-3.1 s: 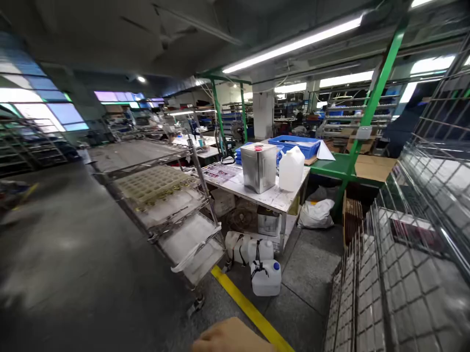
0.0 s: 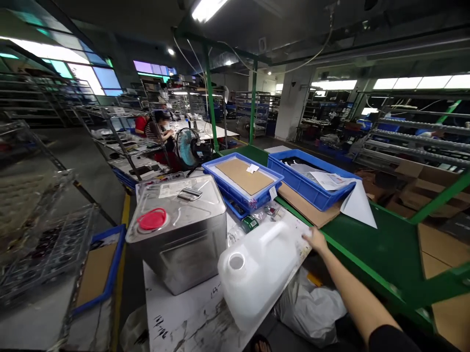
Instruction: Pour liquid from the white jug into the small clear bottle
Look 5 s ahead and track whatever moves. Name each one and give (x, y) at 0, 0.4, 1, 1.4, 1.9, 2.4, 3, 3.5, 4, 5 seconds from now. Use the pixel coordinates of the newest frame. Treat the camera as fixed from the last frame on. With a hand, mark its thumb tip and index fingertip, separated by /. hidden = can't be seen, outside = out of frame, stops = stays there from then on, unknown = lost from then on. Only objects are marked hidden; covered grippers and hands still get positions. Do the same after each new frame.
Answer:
white plastic jug: (258, 274) (258, 274) (264, 272) (245, 287) (215, 328) outside outside outside stops
right hand: (301, 228)/(304, 226) (289, 221)/(289, 222) (267, 250)/(262, 245) (228, 284)/(214, 278) outside outside outside outside outside outside

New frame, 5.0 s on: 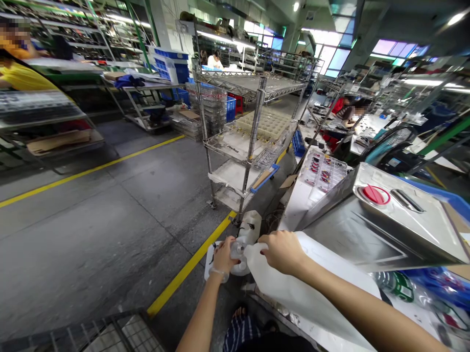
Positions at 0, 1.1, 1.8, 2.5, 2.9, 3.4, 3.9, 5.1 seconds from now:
white plastic jug: (307, 286) (305, 285) (301, 282) (301, 278) (302, 277) (300, 274) stops

